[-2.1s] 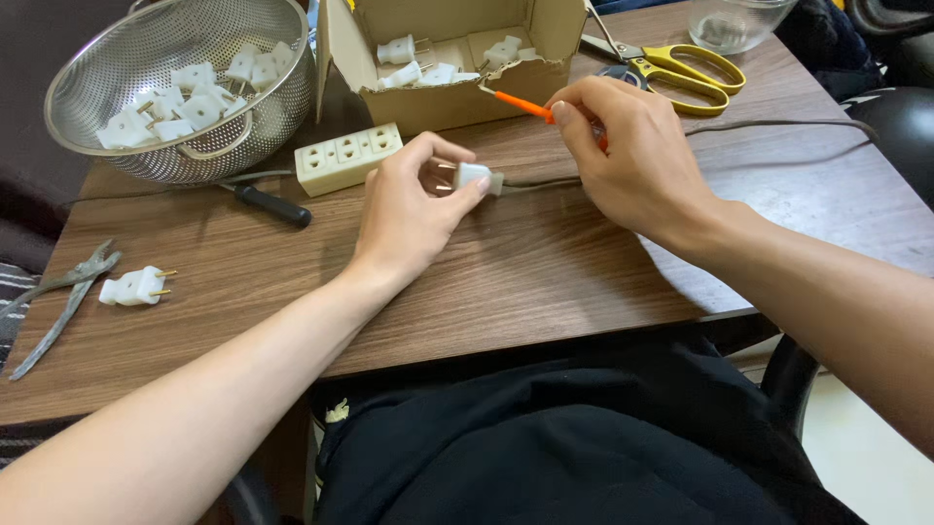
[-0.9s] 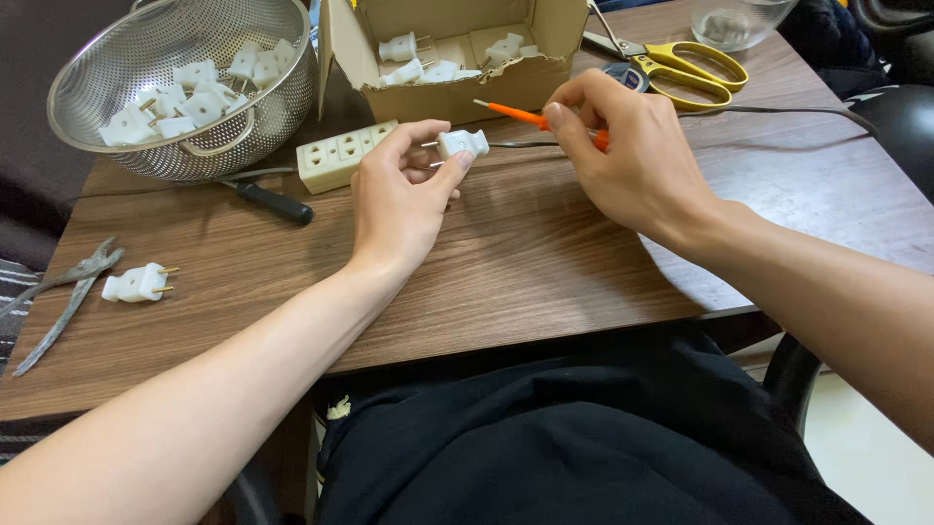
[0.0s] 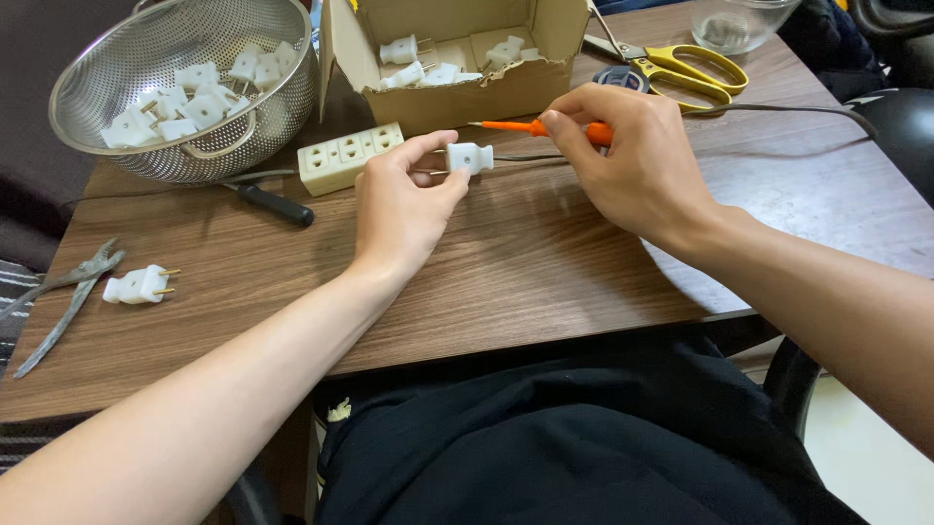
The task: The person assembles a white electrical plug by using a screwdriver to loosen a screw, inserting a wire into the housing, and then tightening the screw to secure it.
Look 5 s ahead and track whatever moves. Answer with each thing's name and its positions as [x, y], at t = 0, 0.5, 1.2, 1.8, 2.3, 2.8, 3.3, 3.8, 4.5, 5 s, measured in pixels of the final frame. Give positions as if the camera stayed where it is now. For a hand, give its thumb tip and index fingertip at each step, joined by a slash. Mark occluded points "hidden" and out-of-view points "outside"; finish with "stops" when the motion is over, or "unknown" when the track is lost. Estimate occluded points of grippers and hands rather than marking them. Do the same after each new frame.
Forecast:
right hand: [551, 117]/[546, 125] [548, 119]/[559, 126] [563, 102]/[575, 112] [562, 99]/[577, 110] [550, 111]/[566, 127] stops

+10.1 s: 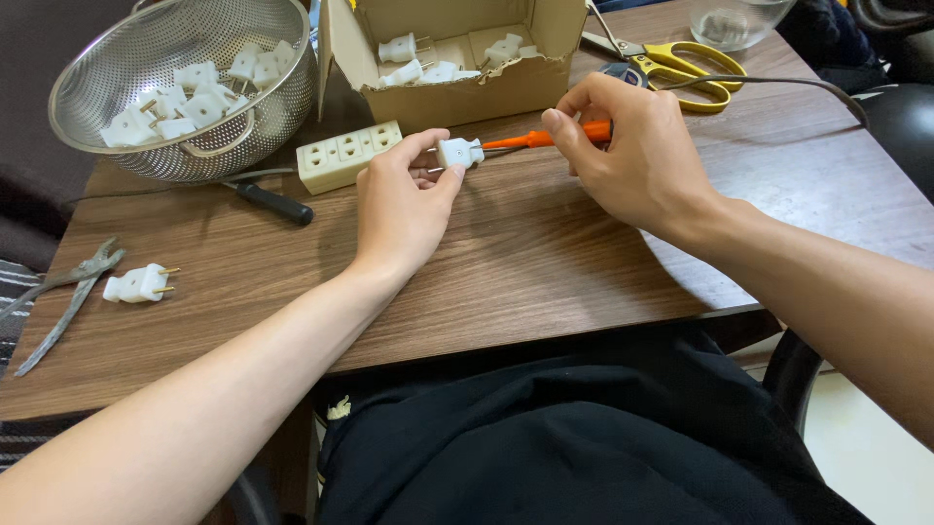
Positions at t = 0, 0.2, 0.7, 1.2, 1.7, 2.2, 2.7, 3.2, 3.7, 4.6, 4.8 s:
gray cord with brass prongs: [514, 149] [514, 148] [511, 150] [511, 150] [511, 149] [512, 150] [511, 149] [513, 149] [505, 153] [514, 158] [730, 117]

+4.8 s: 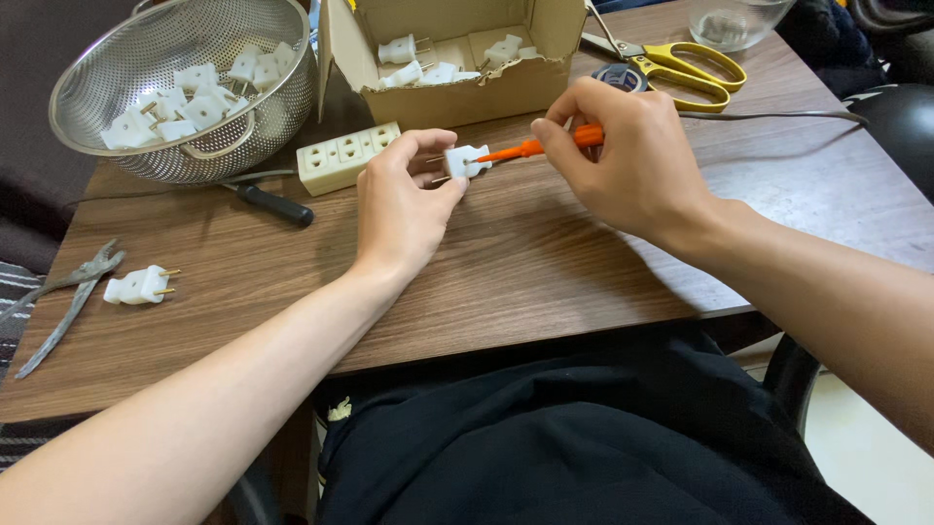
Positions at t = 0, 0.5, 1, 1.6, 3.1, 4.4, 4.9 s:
gray cord with brass prongs: [730, 118] [509, 149] [503, 149] [503, 151] [505, 150] [503, 150] [727, 124]
left hand: [462, 179]/[461, 141] [476, 188]/[465, 160] [474, 187]/[465, 158] [471, 187]/[464, 159] [470, 178]/[469, 137] [472, 178]/[469, 137] [477, 178]/[468, 144]
right hand: [540, 124]/[555, 141] [547, 105]/[565, 148] [526, 136]/[546, 155] [526, 123]/[551, 151] [528, 152]/[549, 158] [545, 117]/[555, 132] [533, 132]/[545, 124]

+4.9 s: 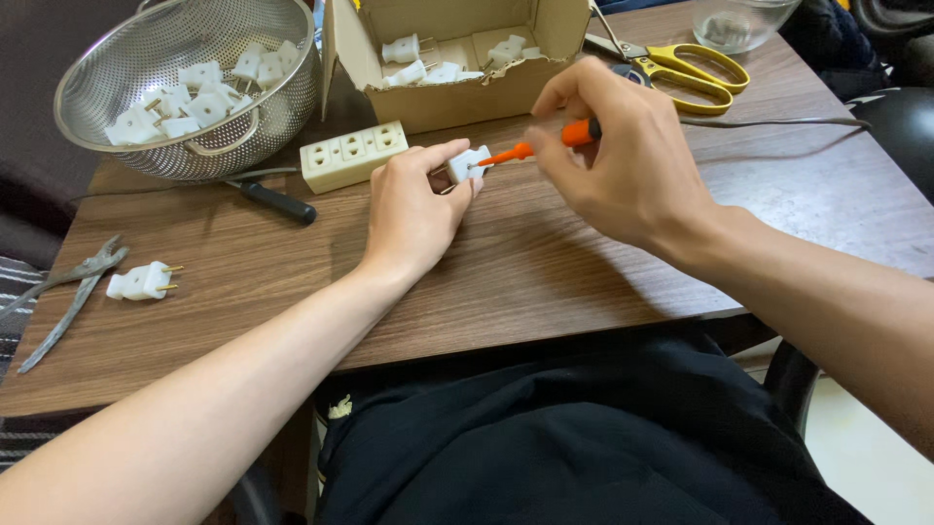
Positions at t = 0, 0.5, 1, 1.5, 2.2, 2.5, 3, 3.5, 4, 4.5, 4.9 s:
orange screwdriver: [524, 149] [529, 148] [531, 140] [554, 110] [541, 143] [544, 148] [516, 136] stops
white plug housing: [468, 165] [465, 163] [465, 159] [474, 168] [491, 174] [507, 174] [514, 177] [503, 183] [493, 169] [469, 156] [460, 164]
white plug cover half: hidden hidden hidden hidden hidden hidden hidden [522, 150] [517, 161] [523, 175] [526, 171]
gray cord with brass prongs: [730, 125] [732, 128] [732, 125] [541, 157] [539, 182] [716, 133] [702, 135] [703, 135] [703, 140] [555, 173] [548, 128]
left hand: [479, 177]/[470, 143] [472, 174]/[475, 143] [477, 181]/[469, 137] [481, 181]/[473, 156] [494, 184]/[501, 155] [511, 193]/[500, 121] [507, 200]/[508, 134] [496, 196]/[504, 141] [486, 182]/[496, 158] [474, 167]/[474, 134] [454, 174]/[466, 147]
right hand: [536, 132]/[549, 123] [536, 128]/[550, 140] [541, 121]/[554, 135] [575, 92]/[580, 104] [556, 151]/[550, 140] [531, 164]/[523, 141] [511, 197]/[507, 162] [530, 167]/[523, 151] [531, 165]/[523, 150] [539, 177]/[535, 167] [547, 131]/[546, 132]

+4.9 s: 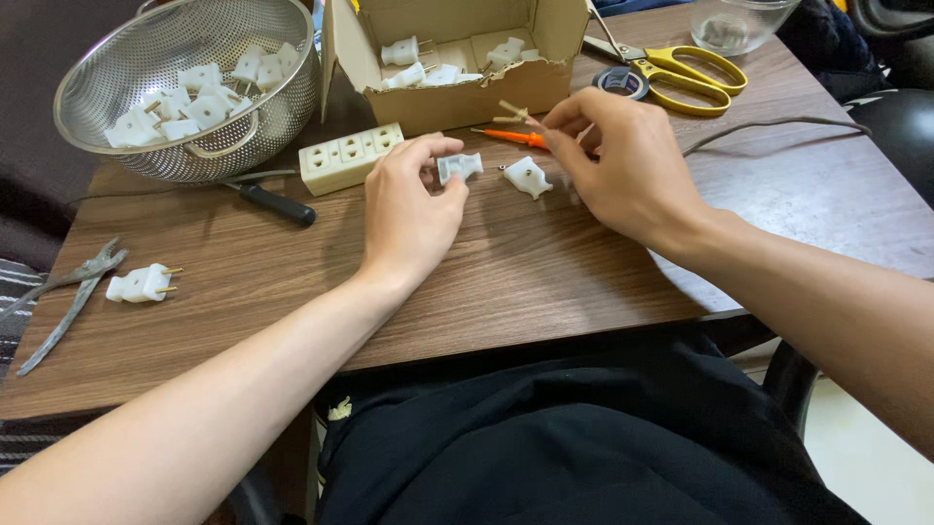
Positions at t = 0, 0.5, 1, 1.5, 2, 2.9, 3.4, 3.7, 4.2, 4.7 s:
orange screwdriver: [531, 139] [531, 139] [531, 139] [531, 139] [531, 139] [544, 127] stops
gray cord with brass prongs: [547, 130] [507, 129] [490, 162] [468, 195] [521, 212] [518, 195] stops
left hand: [454, 177]/[466, 149] [515, 121]/[520, 131] [437, 94]/[446, 96] [436, 104]/[436, 116] [450, 132]/[459, 132] [442, 128]/[451, 133] [450, 135]/[460, 137] stops
right hand: [546, 134]/[545, 134] [494, 167]/[517, 163] [508, 175]/[509, 177] [481, 214]/[477, 220] [560, 138]/[559, 118] [570, 99]/[581, 144] [571, 87]/[581, 141] [578, 80]/[589, 132] [576, 79]/[588, 137] [573, 78]/[597, 143]

